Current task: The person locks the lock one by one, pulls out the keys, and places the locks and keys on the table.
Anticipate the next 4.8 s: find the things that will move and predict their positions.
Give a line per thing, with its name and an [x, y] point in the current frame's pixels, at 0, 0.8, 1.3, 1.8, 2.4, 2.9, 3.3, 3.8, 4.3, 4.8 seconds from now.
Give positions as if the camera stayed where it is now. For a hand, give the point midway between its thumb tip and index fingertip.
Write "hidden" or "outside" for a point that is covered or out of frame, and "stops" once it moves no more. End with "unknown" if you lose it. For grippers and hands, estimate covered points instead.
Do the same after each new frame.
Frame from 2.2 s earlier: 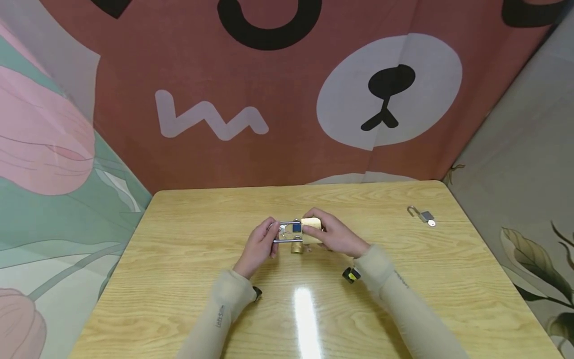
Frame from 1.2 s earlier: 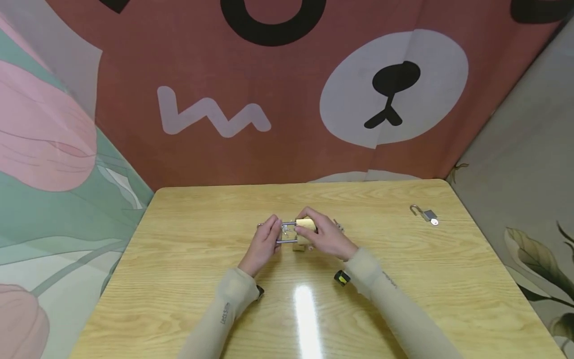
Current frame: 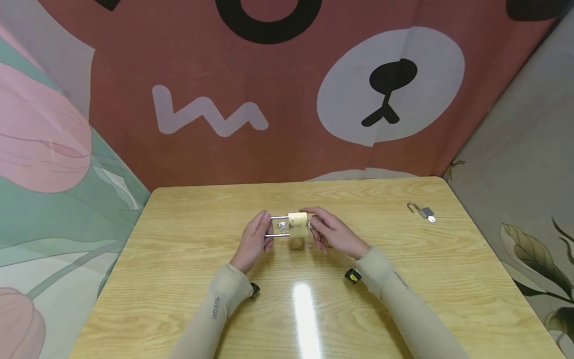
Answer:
large brass padlock with long shackle: [290, 225] [264, 224] [264, 226] [258, 228] [257, 230] [261, 240] [258, 246] stops
keys of the large brass padlock: [311, 228] [323, 221] [289, 231] [283, 240] [279, 245] stops
left hand: [272, 223] [252, 222] [249, 223] [246, 225] [243, 226] [242, 227] [246, 237] [245, 240] [242, 242] [241, 242]
right hand: [307, 217] [322, 217] [293, 238] [283, 244] [279, 229] [271, 231] [268, 240] [266, 241] stops

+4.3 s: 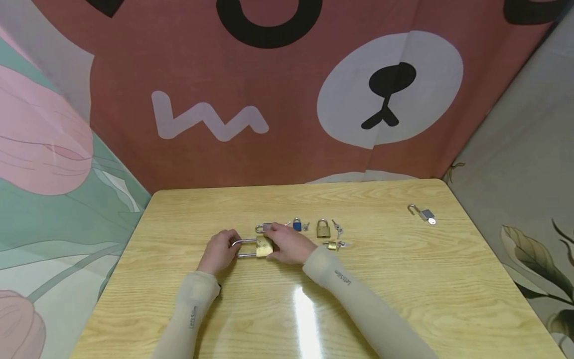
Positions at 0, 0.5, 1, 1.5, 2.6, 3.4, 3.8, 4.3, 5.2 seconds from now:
large brass padlock with long shackle: [256, 247] [256, 248] [256, 248] [256, 248] [241, 249] stops
silver padlock: [425, 214] [425, 214] [425, 214] [425, 214] [425, 214] [421, 212] [418, 213] [359, 200] [302, 233]
left hand: [242, 245] [241, 244] [241, 245] [242, 245] [272, 242] [291, 246] [292, 246] [292, 242] [295, 228]
right hand: [266, 247] [266, 247] [266, 248] [266, 249] [368, 204] [421, 218] [416, 215] [360, 205] [304, 238]

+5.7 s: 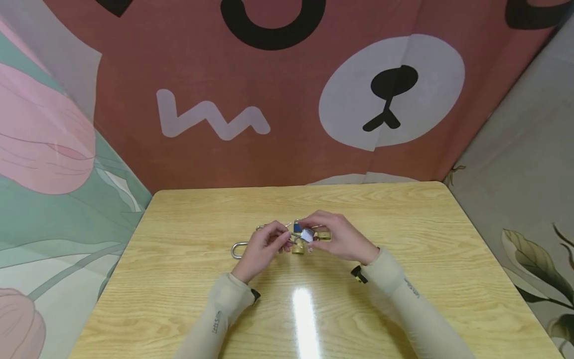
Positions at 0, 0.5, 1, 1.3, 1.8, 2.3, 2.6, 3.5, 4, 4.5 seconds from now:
left hand: [292, 236] [294, 242] [294, 242] [294, 238] [294, 236] [301, 232] [306, 234] [300, 231] stops
right hand: [305, 237] [306, 230] [305, 230] [304, 228] [301, 229] [306, 224] [307, 225] [311, 235] stops

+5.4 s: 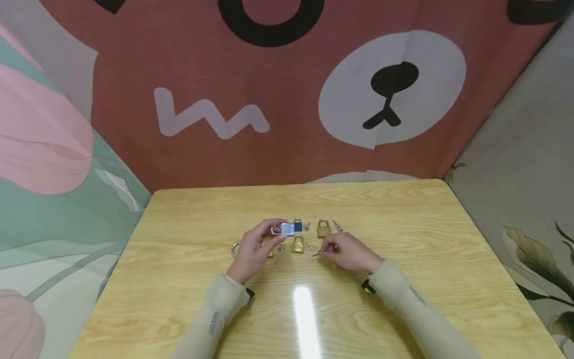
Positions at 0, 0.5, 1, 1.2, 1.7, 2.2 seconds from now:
silver padlock: [285, 229] [287, 231] [291, 233] [293, 236] [301, 254] hidden
left hand: [288, 231] [289, 232] [294, 234] [296, 237] [302, 256] unknown
right hand: [323, 257] [330, 263] [307, 241] [302, 244] [309, 257] unknown

